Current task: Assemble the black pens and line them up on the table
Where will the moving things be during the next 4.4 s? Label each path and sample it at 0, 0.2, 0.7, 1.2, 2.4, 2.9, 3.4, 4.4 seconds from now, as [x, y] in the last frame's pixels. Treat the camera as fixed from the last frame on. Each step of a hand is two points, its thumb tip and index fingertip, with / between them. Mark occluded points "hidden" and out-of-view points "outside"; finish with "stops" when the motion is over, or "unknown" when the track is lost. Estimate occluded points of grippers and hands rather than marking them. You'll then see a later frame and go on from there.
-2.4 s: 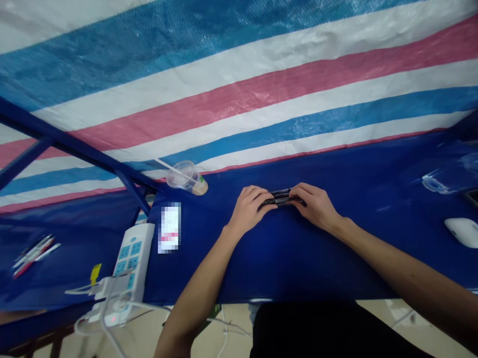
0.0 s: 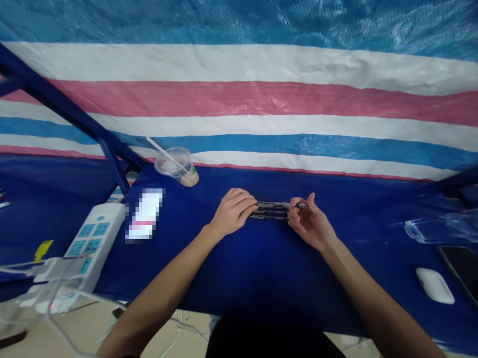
black pen: [278, 205] [277, 203] [271, 198] stops
left hand: [256, 207]/[259, 206] [256, 206]/[258, 205] [253, 200]/[255, 196] [252, 199]/[256, 196] [263, 217]/[264, 214] [267, 218]/[265, 219] [263, 213]/[264, 211] [266, 218]/[264, 213]
right hand: [310, 191]/[292, 206] [309, 192]/[290, 206] [291, 200]/[290, 196] [286, 199]/[286, 199] [275, 219]/[272, 217] [274, 219]/[270, 218] [279, 216]/[272, 209] [278, 217]/[272, 214]

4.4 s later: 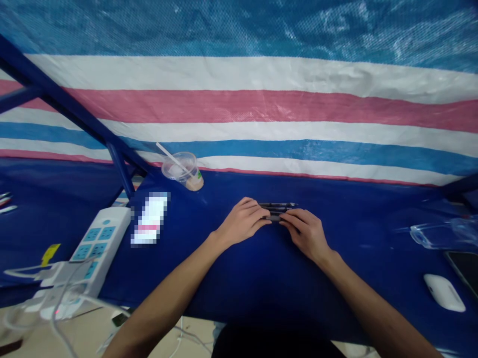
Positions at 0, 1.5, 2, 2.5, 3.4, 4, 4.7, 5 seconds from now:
left hand: [272, 222]/[269, 217] [274, 225]/[275, 218] [271, 219]/[269, 218] [265, 211]/[264, 209] [274, 223]/[273, 221] [275, 224]/[272, 214] [271, 219]/[269, 217] [269, 218]/[271, 216]
right hand: [284, 221]/[278, 218] [282, 223]/[275, 218] [283, 220]/[277, 216] [294, 212]/[287, 209] [281, 223]/[277, 220] [283, 221]/[279, 220] [284, 220]/[282, 219] [281, 222]/[280, 220]

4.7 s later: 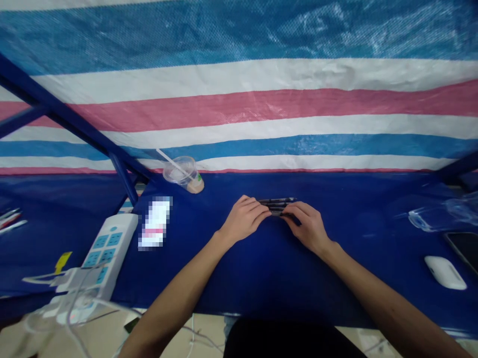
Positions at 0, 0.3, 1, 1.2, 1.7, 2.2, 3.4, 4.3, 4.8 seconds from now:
black pen: [276, 213] [276, 212] [276, 213] [275, 214] [281, 207] [281, 206] [267, 201] [273, 199] [278, 197]
left hand: [271, 214]/[269, 212] [269, 214]/[270, 211] [272, 217]/[269, 214] [272, 218]/[269, 215] [266, 209]/[265, 206] [267, 209]/[265, 206] [262, 202]/[260, 193] [266, 214]/[267, 196] [273, 213]/[275, 189]
right hand: [284, 214]/[282, 214] [281, 217]/[280, 215] [281, 216]/[280, 215] [281, 217]/[279, 216] [310, 190]/[287, 204] [308, 191]/[292, 206] [278, 198]/[274, 198] [286, 192]/[281, 193] [299, 184]/[287, 180]

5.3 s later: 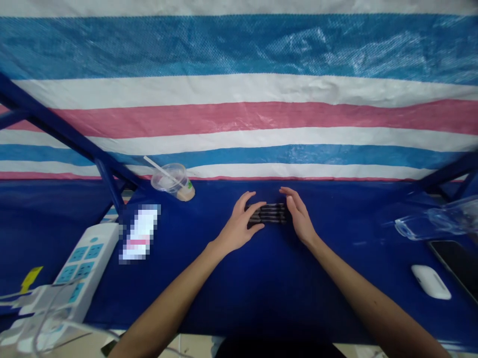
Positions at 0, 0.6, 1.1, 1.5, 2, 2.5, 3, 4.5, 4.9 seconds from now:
left hand: [261, 224]/[265, 203] [259, 231]/[256, 226] [260, 224]/[261, 220] [262, 224]/[263, 218] [262, 226]/[259, 218] [262, 227]/[258, 221] [263, 230]/[262, 222] [261, 223]/[260, 222] [253, 215]/[252, 210]
right hand: [288, 197]/[281, 189] [274, 215]/[274, 217] [270, 222]/[267, 222] [273, 225]/[265, 223] [272, 224]/[267, 222] [272, 224]/[267, 222] [271, 226]/[267, 223] [273, 223]/[266, 220] [284, 213]/[277, 212]

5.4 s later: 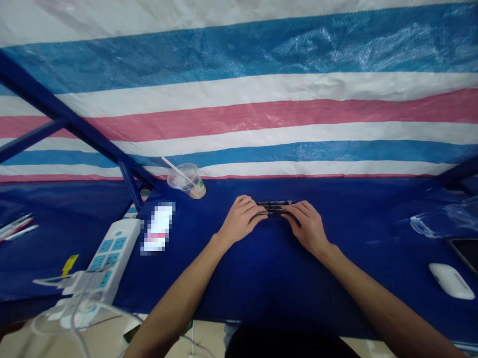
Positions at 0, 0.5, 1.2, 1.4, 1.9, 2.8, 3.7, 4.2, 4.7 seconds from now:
right hand: [286, 214]/[279, 209] [279, 221]/[274, 220] [281, 218]/[279, 218] [280, 219]/[278, 219] [282, 218]/[280, 219] [279, 220]/[278, 219] [280, 219]/[282, 224] [293, 208]/[285, 206] [304, 199]/[294, 214]

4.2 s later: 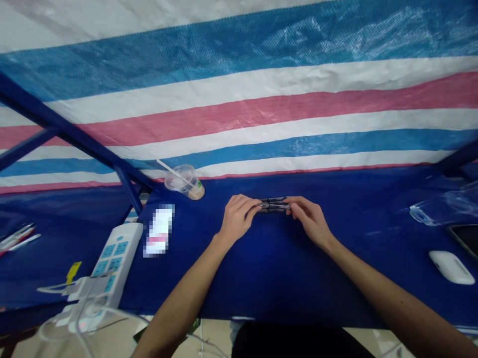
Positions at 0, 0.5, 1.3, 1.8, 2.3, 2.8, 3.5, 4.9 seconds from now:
black pen: [275, 206] [278, 207] [278, 208] [272, 199] stops
left hand: [260, 207]/[262, 204] [263, 211]/[264, 208] [263, 210]/[264, 206] [255, 203]/[255, 200] [263, 215]/[262, 215] [263, 215]/[261, 213] [266, 218]/[266, 216] [268, 217]/[269, 215]
right hand: [291, 204]/[284, 203] [302, 195]/[292, 210] [301, 196]/[291, 208] [290, 197]/[287, 195] [285, 192]/[282, 191] [286, 194]/[282, 193] [275, 218]/[273, 212] [281, 217]/[275, 216]

